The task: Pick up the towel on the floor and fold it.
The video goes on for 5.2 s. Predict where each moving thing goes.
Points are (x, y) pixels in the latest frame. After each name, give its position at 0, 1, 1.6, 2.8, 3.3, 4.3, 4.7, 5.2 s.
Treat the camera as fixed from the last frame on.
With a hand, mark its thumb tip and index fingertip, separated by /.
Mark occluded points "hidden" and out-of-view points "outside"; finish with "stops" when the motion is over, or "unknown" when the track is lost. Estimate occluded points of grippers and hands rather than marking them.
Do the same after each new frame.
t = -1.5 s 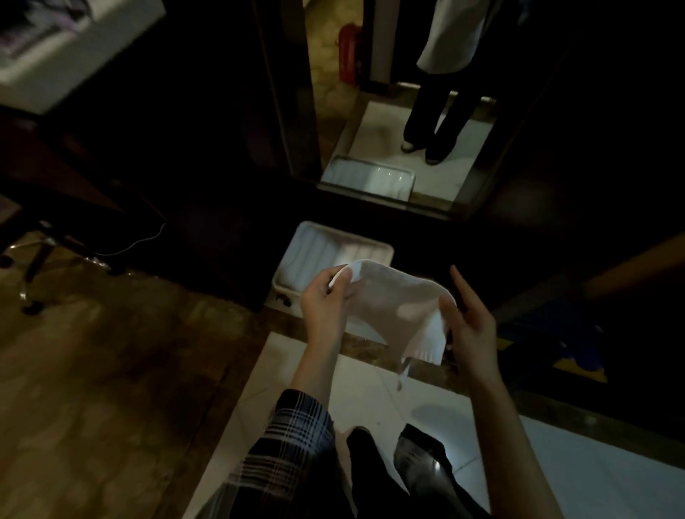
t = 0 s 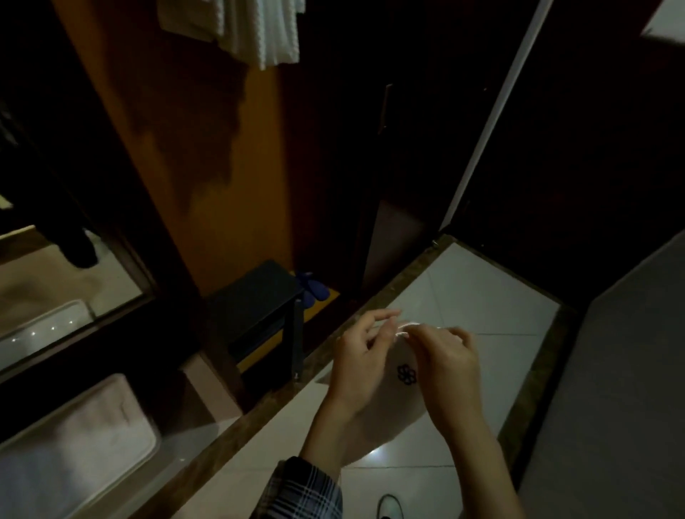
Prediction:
small white towel with flower logo: (396, 394) (489, 265) (453, 210) (430, 199) (424, 184) (441, 191) (455, 164) (455, 148)
left hand: (398, 322)/(404, 311) (495, 240)/(481, 197) (450, 186)/(458, 147) (406, 176)/(412, 176) (402, 161)/(408, 152) (428, 157)/(431, 151) (458, 150)/(434, 130) (456, 150)/(442, 147)
right hand: (406, 352)/(404, 342) (488, 228)/(483, 231) (450, 178)/(454, 184) (442, 172)/(437, 172) (440, 176)/(430, 158) (438, 159)/(436, 154) (443, 134)/(442, 128) (438, 89)/(447, 77)

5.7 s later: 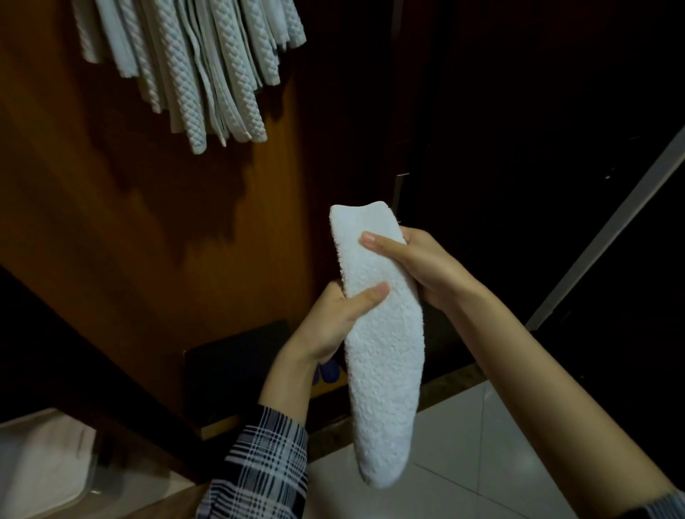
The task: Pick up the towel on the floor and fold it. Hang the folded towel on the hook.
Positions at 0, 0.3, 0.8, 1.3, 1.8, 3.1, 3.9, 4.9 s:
small white towel with flower logo: (383, 340) (355, 296) (306, 262) (250, 251) (226, 227) (238, 221) (219, 122) outside
left hand: (387, 282)/(399, 276) (344, 237)/(350, 235) (258, 193)/(261, 204) (214, 216)/(193, 229) (164, 201)/(150, 225) (167, 179)/(146, 201) (83, 71)/(61, 94) outside
right hand: (359, 236)/(354, 239) (351, 286)/(340, 279) (381, 322)/(340, 301) (336, 299)/(315, 291) (321, 302)/(345, 243) (341, 258)/(329, 250) (338, 139)/(332, 136) outside

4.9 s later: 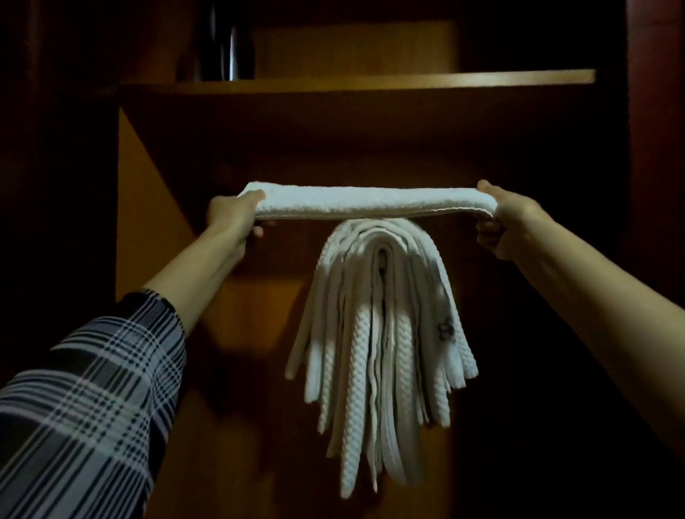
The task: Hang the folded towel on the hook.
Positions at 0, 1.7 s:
small white towel with flower logo: (369, 200) (378, 215)
left hand: (261, 191)/(258, 201) (335, 233)/(350, 240)
right hand: (477, 183)/(477, 197) (416, 227)/(414, 221)

